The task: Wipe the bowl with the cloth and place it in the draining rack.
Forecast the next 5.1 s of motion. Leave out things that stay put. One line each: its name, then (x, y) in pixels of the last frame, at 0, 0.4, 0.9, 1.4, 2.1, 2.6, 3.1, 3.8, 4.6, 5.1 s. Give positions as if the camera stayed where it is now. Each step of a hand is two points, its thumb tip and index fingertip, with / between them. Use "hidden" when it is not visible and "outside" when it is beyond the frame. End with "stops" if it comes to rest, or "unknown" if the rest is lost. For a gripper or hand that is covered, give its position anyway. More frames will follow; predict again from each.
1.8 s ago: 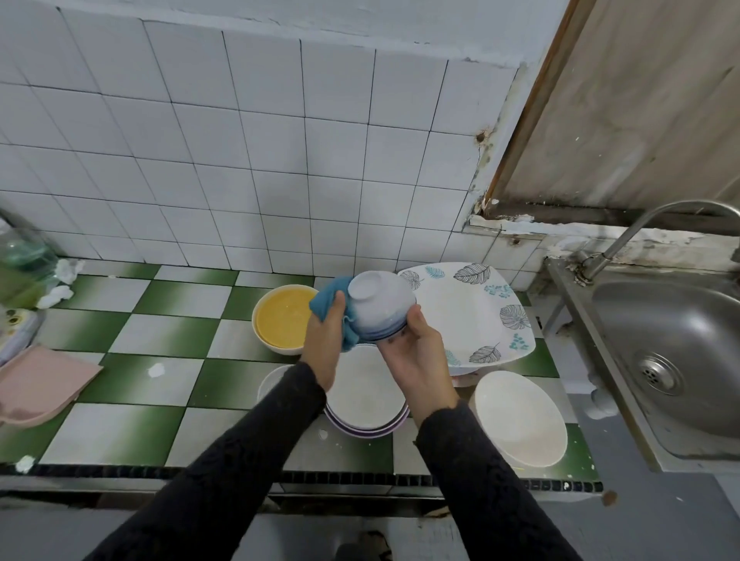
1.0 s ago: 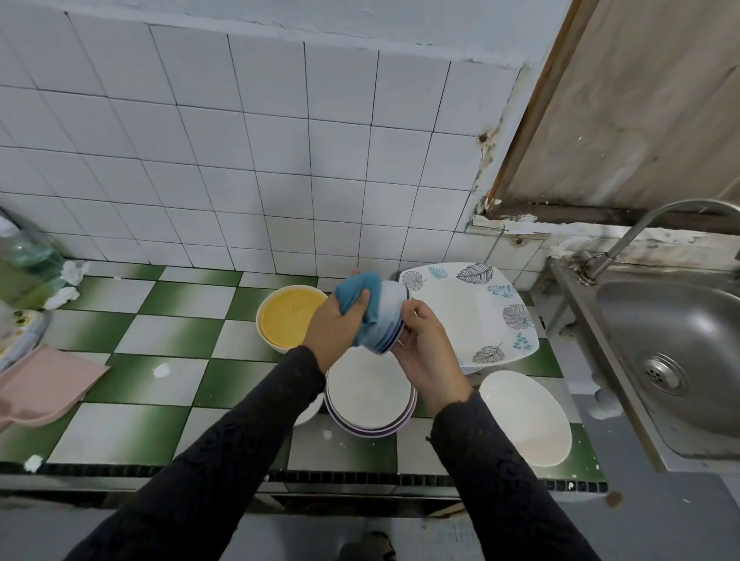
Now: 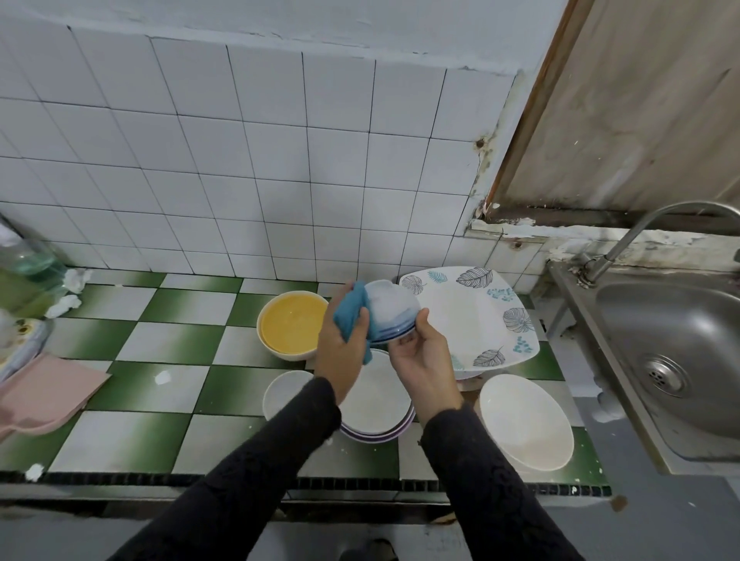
blue cloth: (351, 313) (378, 324) (353, 285) (352, 316) (405, 338) (384, 313) (394, 336) (376, 322) (348, 383) (303, 376)
small white bowl with blue stripes: (388, 311) (394, 310) (376, 318) (398, 331) (391, 323) (390, 312) (390, 314) (368, 329) (354, 367) (371, 383)
left hand: (365, 305)/(356, 287) (379, 347)/(392, 302) (354, 292)/(366, 262) (359, 294)/(371, 303) (419, 345)/(417, 335) (377, 335)/(386, 287) (405, 324)/(411, 325) (388, 342)/(380, 298) (345, 407)/(349, 391) (308, 376)/(307, 368)
right hand: (415, 309)/(402, 301) (409, 310)/(405, 299) (412, 302)/(399, 327) (430, 306)/(387, 324) (416, 302)/(395, 318) (409, 290)/(376, 303) (412, 292)/(382, 304) (394, 308)/(359, 322) (372, 337)/(339, 358) (390, 365)/(375, 364)

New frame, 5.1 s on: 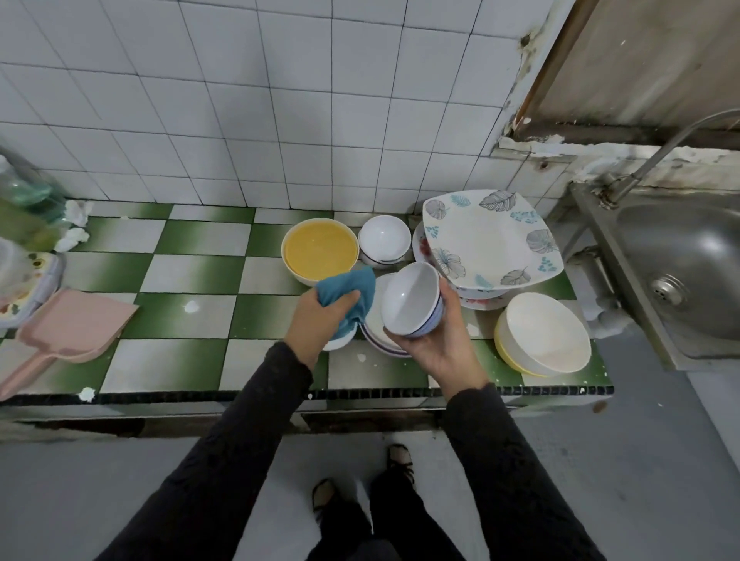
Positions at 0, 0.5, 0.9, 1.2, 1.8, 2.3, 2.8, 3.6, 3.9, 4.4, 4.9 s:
blue cloth: (349, 294) (463, 304) (656, 355) outside outside outside outside outside outside outside outside
small white bowl with blue stripes: (413, 300) (517, 330) (704, 391) outside outside outside outside outside outside stops
left hand: (355, 294)/(350, 287) (455, 319)/(470, 284) (646, 365)/(672, 338) outside outside outside outside outside outside outside outside
right hand: (434, 281)/(414, 283) (514, 320)/(542, 319) (713, 397)/outside outside outside outside outside outside outside outside outside

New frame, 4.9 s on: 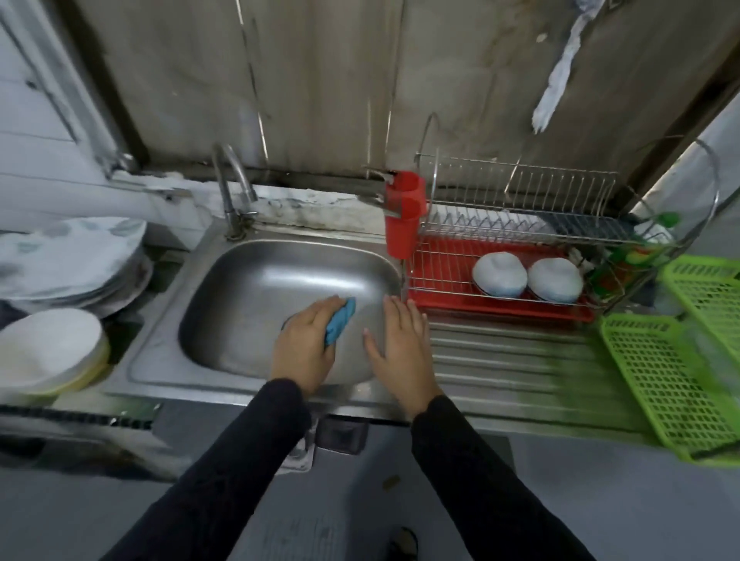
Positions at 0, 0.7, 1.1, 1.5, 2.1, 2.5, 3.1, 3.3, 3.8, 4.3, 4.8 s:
blue cloth: (340, 320) (67, 376) outside outside outside outside outside outside outside outside outside
left hand: (327, 340)/(339, 304) (60, 409)/(64, 362) outside outside outside outside outside outside outside outside outside
right hand: (367, 326)/(389, 293) (130, 366)/(152, 323) (20, 327)/(44, 289) outside outside outside outside outside outside outside outside

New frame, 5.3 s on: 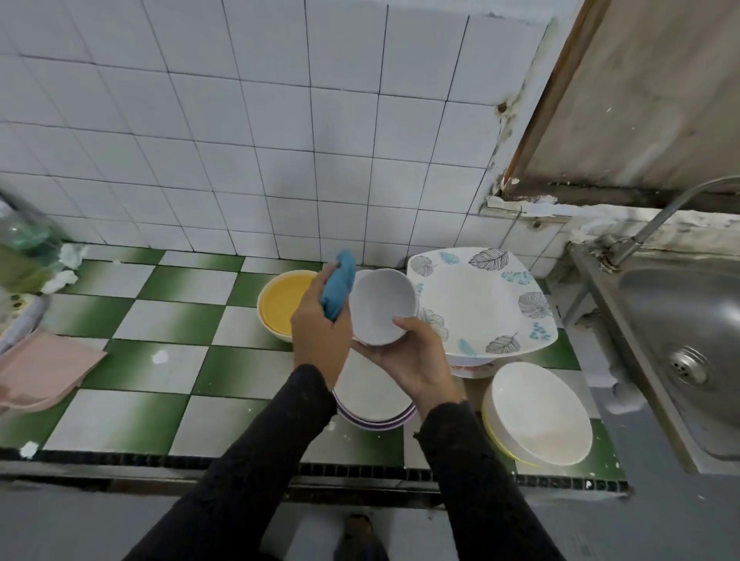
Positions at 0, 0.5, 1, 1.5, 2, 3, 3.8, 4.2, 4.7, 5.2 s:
blue cloth: (338, 286) (392, 307) (392, 310) (400, 314) (386, 279) (404, 332) (409, 314) (398, 329) (416, 316) (386, 283)
small white bowl with blue stripes: (382, 307) (374, 299) (397, 300) (406, 300) (393, 311) (392, 308) (384, 315) (397, 317) (405, 304) (396, 316)
left hand: (346, 294)/(332, 262) (410, 312)/(413, 297) (404, 334)/(396, 289) (398, 291)/(410, 290) (379, 306)/(390, 260) (411, 304)/(423, 313) (421, 335)/(416, 293) (407, 344)/(406, 313) (429, 316)/(427, 327) (389, 279)/(384, 268)
right hand: (382, 322)/(377, 297) (409, 288)/(401, 287) (423, 285)/(396, 291) (436, 289)/(390, 296) (417, 289)/(376, 299) (423, 292)/(398, 303) (415, 306)/(408, 305) (420, 299)/(405, 308) (433, 288)/(413, 299) (419, 295)/(392, 309)

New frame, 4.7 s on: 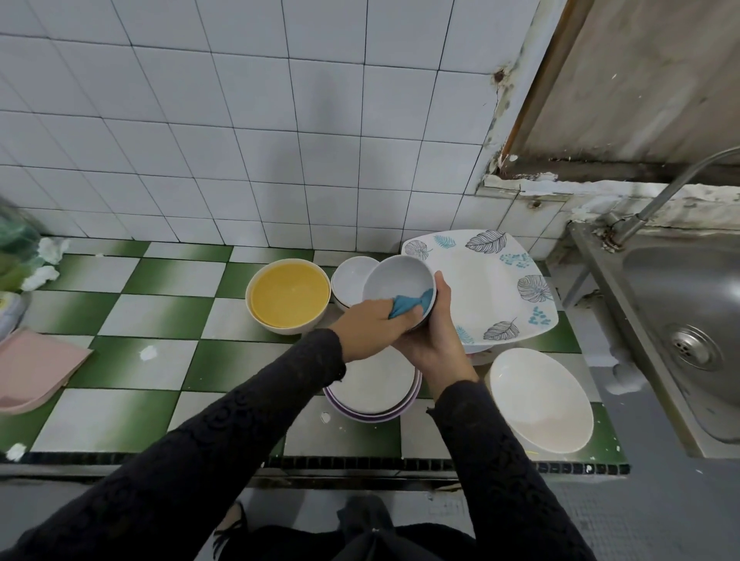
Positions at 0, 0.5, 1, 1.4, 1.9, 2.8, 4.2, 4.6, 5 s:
blue cloth: (409, 305) (376, 271) (385, 304) (397, 326) (356, 260) (395, 324) (384, 274) stops
small white bowl with blue stripes: (399, 291) (389, 305) (384, 308) (387, 305) (386, 301) (394, 301) (394, 300) (392, 308) (389, 307)
left hand: (423, 304)/(422, 316) (379, 267)/(374, 255) (373, 323)/(395, 284) (395, 332)/(409, 330) (355, 273)/(364, 237) (404, 356)/(408, 309) (397, 296)/(391, 246) (386, 297)/(391, 255) (385, 291)/(394, 257)
right hand: (428, 275)/(407, 286) (412, 282)/(386, 297) (408, 289)/(383, 296) (416, 289)/(401, 297) (415, 281)/(382, 294) (422, 276)/(399, 300) (403, 287)/(389, 276) (398, 290)/(382, 282) (400, 288)/(384, 285)

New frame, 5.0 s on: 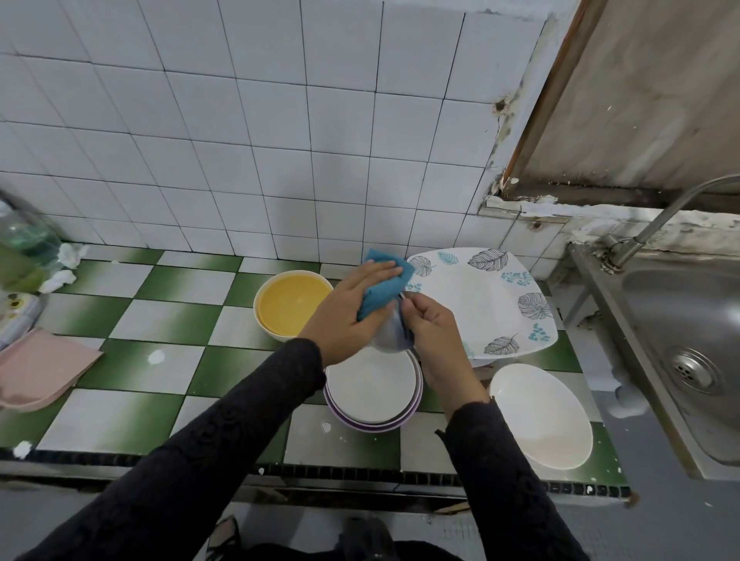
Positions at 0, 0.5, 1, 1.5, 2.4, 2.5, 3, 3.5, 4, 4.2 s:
blue cloth: (385, 285) (358, 302) (386, 282) (382, 276) (356, 290) (361, 288) (380, 269) (389, 289) (335, 271) (357, 288)
small white bowl with blue stripes: (392, 317) (403, 278) (408, 283) (402, 289) (398, 289) (399, 290) (400, 290) (397, 327) (404, 316) (387, 319)
left hand: (389, 301)/(399, 269) (376, 303)/(371, 288) (393, 308)/(390, 262) (393, 295)/(391, 261) (371, 304)/(355, 264) (376, 313)/(361, 267) (379, 298)/(390, 262) (378, 302)/(398, 266) (340, 273)/(335, 265) (368, 305)/(345, 261)
right hand: (403, 298)/(388, 296) (420, 285)/(420, 277) (417, 290)/(413, 276) (413, 291)/(406, 281) (425, 292)/(418, 281) (426, 293)/(419, 282) (411, 300)/(409, 282) (420, 294)/(388, 307) (437, 295)/(392, 316) (414, 297)/(375, 317)

